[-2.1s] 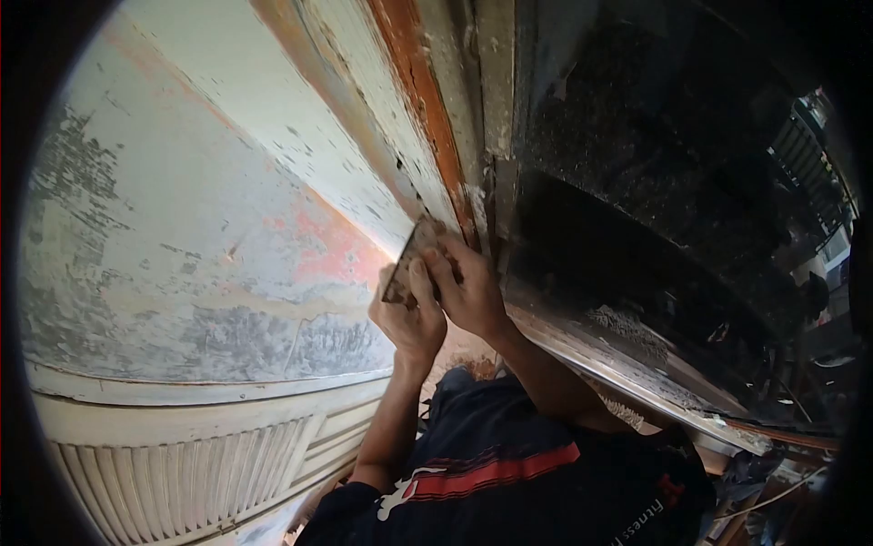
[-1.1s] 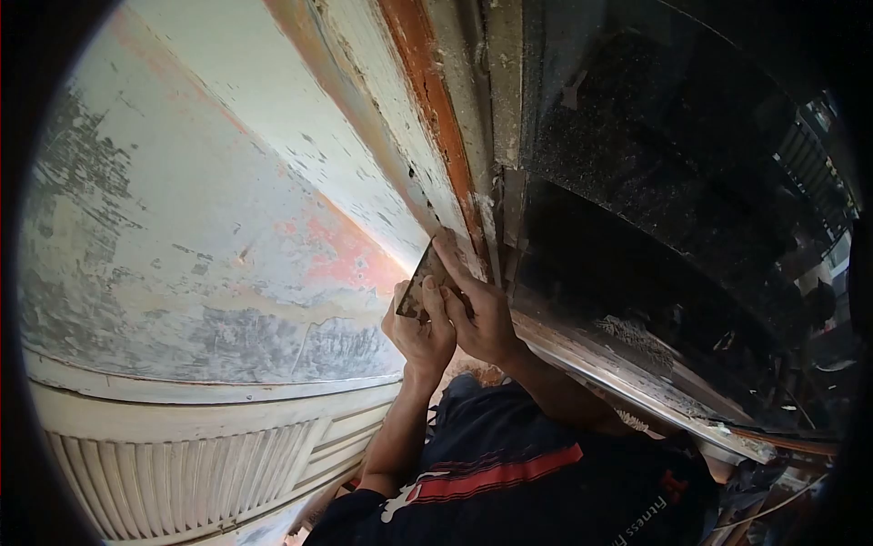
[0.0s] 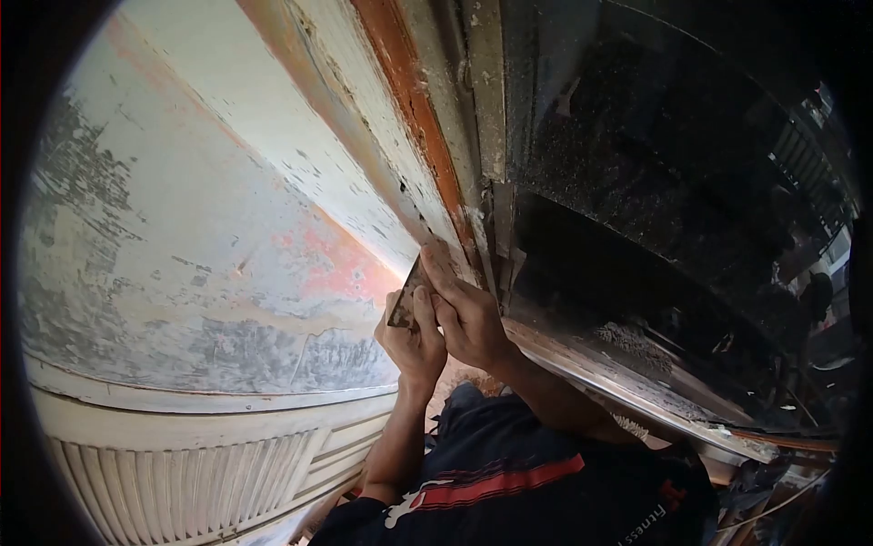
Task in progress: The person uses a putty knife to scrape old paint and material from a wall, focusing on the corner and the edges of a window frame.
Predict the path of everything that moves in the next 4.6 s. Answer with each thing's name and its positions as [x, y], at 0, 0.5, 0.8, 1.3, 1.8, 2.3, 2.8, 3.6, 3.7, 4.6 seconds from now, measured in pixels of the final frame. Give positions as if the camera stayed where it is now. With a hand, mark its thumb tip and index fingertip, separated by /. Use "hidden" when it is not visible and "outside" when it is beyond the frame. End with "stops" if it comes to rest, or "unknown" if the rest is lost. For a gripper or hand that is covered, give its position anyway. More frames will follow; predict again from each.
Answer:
metal putty knife: [415, 288] [402, 274] [405, 277] [397, 268] [394, 268] [387, 261] [394, 272] [384, 261] [380, 254] [372, 256]
left hand: [421, 287]/[425, 293] [410, 271]/[415, 278] [413, 278]/[417, 282] [407, 269]/[414, 274] [403, 264]/[409, 270] [402, 262]/[408, 267] [404, 268]/[413, 270] [393, 258]/[405, 259] [390, 254]/[402, 256] [385, 252]/[396, 252]
right hand: [439, 293]/[428, 246] [431, 281]/[418, 231] [431, 286]/[418, 233] [426, 279]/[414, 224] [421, 279]/[414, 221] [418, 271]/[410, 212] [425, 273]/[414, 215] [416, 265]/[402, 206] [412, 261]/[397, 199] [403, 261]/[400, 192]

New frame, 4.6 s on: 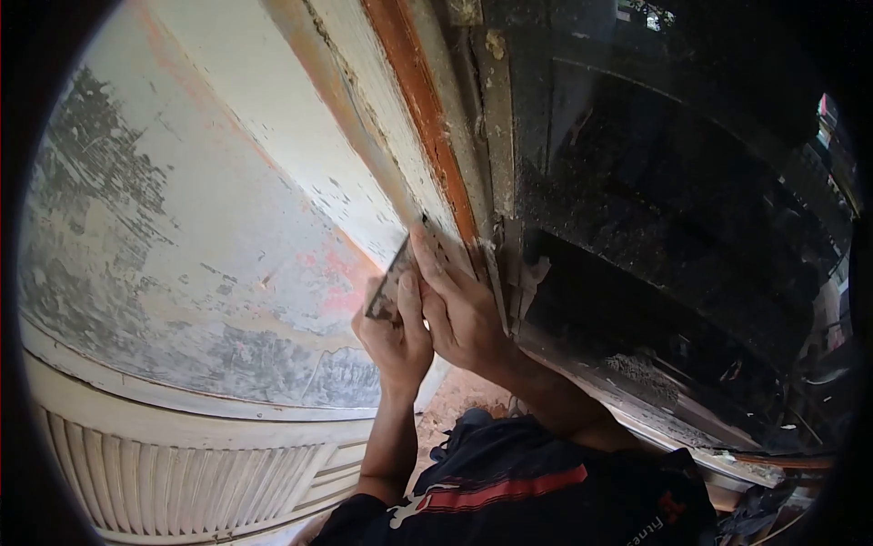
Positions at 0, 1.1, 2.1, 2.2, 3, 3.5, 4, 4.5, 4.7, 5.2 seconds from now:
metal putty knife: [396, 278] [397, 265] [400, 274] [393, 263] [378, 251] [389, 251] [388, 259] [376, 242] [383, 257] [382, 247]
left hand: [406, 275]/[416, 276] [397, 270]/[405, 264] [402, 279]/[414, 277] [398, 275]/[410, 275] [384, 257]/[396, 262] [393, 259]/[405, 262] [390, 265]/[400, 268] [378, 248]/[390, 261] [385, 260]/[397, 267] [385, 260]/[399, 259]
right hand: [423, 284]/[423, 223] [424, 304]/[432, 235] [422, 310]/[422, 246] [421, 309]/[420, 240] [409, 293]/[412, 211] [413, 296]/[416, 221] [410, 295]/[417, 226] [398, 291]/[408, 211] [405, 298]/[418, 222] [400, 287]/[412, 210]

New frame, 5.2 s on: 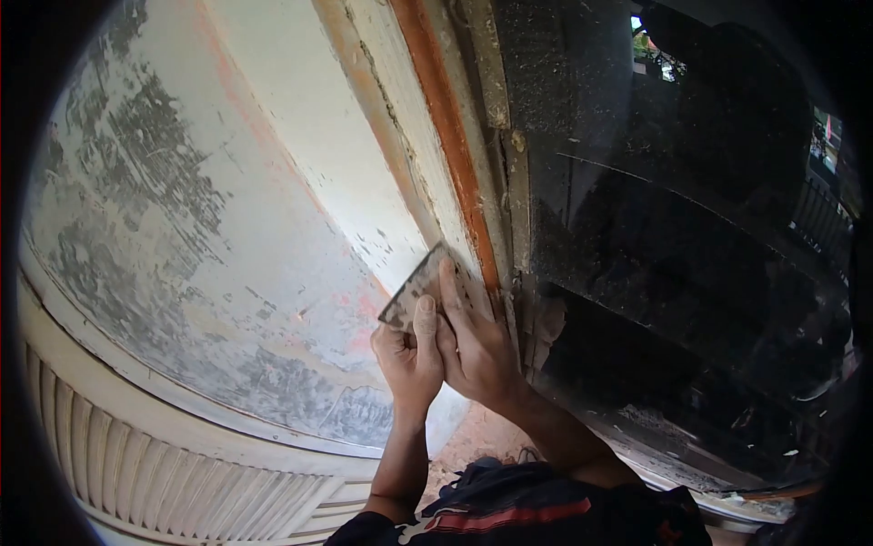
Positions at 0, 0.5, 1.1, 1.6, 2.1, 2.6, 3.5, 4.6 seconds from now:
metal putty knife: [421, 291] [415, 275] [414, 276] [402, 259] [408, 267] [409, 259] [397, 252] [397, 247]
left hand: [424, 302]/[433, 303] [419, 290]/[428, 293] [413, 284]/[424, 298] [410, 273]/[420, 281] [410, 274]/[424, 287] [414, 273]/[426, 283] [404, 268]/[415, 290] [406, 263]/[416, 284]
right hand: [434, 325]/[449, 262] [428, 315]/[444, 250] [429, 311]/[442, 244] [422, 301]/[437, 231] [426, 298]/[451, 231] [425, 299]/[446, 233] [423, 296]/[431, 221] [423, 293]/[433, 218]

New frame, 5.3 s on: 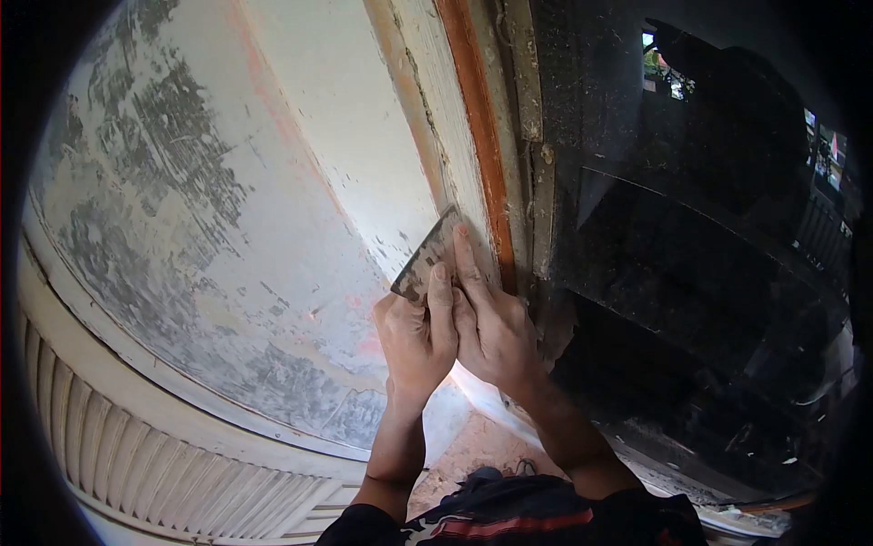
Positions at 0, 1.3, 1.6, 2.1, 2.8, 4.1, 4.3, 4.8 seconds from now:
metal putty knife: [432, 258] [421, 240] [420, 245] [419, 242] [417, 238] [418, 238] [422, 250] [414, 230]
left hand: [444, 274]/[450, 275] [427, 250]/[437, 272] [425, 252]/[432, 280] [425, 252]/[432, 276] [428, 242]/[432, 273] [431, 249]/[431, 284] [431, 257]/[439, 292] [425, 247]/[431, 274]
right hand: [451, 299]/[466, 230] [441, 283]/[461, 208] [438, 287]/[462, 213] [438, 282]/[464, 208] [447, 270]/[454, 205] [447, 272]/[455, 205] [442, 290]/[461, 211] [439, 276]/[458, 192]

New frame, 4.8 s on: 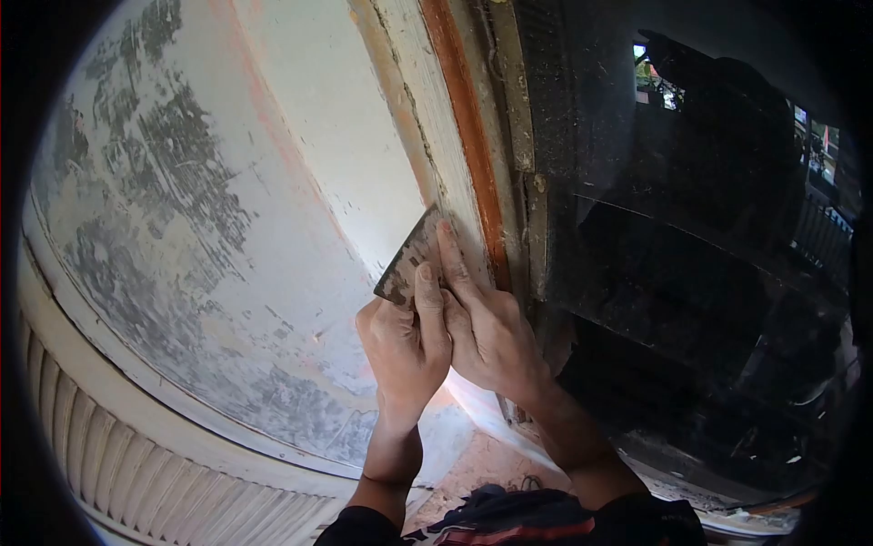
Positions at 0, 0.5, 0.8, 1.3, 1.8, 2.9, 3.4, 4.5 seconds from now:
metal putty knife: [415, 258] [422, 272] [422, 274] [418, 263] [419, 269] [400, 226] [374, 169] [366, 149]
left hand: [426, 275]/[431, 299] [431, 281]/[438, 305] [433, 281]/[441, 310] [427, 277]/[436, 308] [430, 273]/[438, 309] [410, 238]/[418, 270] [392, 181]/[397, 232] [383, 163]/[384, 210]
right hand: [440, 301]/[456, 221] [444, 308]/[459, 231] [449, 313]/[462, 237] [449, 301]/[449, 238] [443, 302]/[458, 225] [430, 272]/[443, 193] [408, 229]/[425, 148] [414, 208]/[426, 146]

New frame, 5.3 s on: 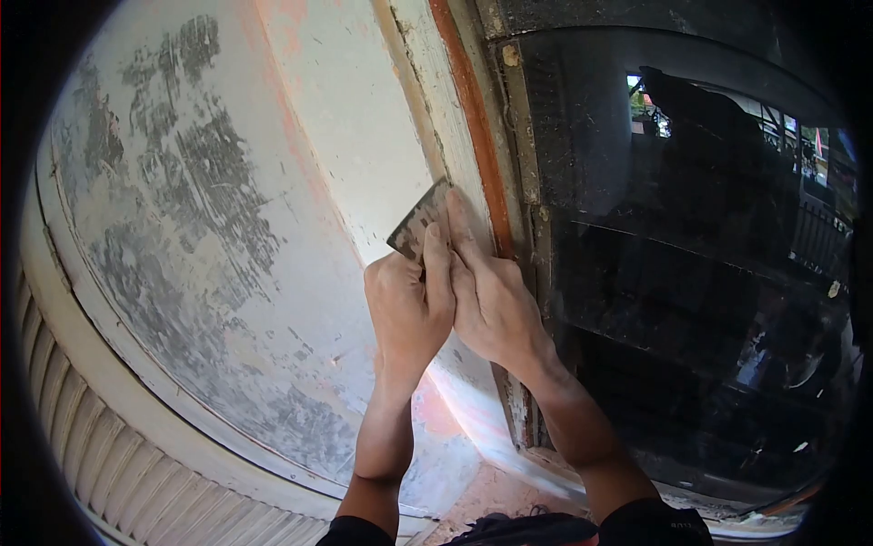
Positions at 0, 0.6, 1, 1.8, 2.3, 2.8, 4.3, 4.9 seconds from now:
metal putty knife: [426, 222] [409, 180] [410, 191] [401, 159] [399, 143] [394, 147] [390, 136] [385, 118]
left hand: [440, 228]/[434, 272] [423, 188]/[420, 233] [428, 196]/[425, 242] [418, 164]/[412, 220] [415, 150]/[412, 202] [411, 153]/[406, 198] [405, 141]/[401, 192] [400, 124]/[396, 173]
right hand: [449, 254]/[466, 191] [432, 226]/[455, 161] [439, 234]/[444, 181] [440, 200]/[449, 161] [434, 201]/[427, 183] [437, 185]/[433, 174] [422, 174]/[446, 127] [416, 158]/[435, 110]

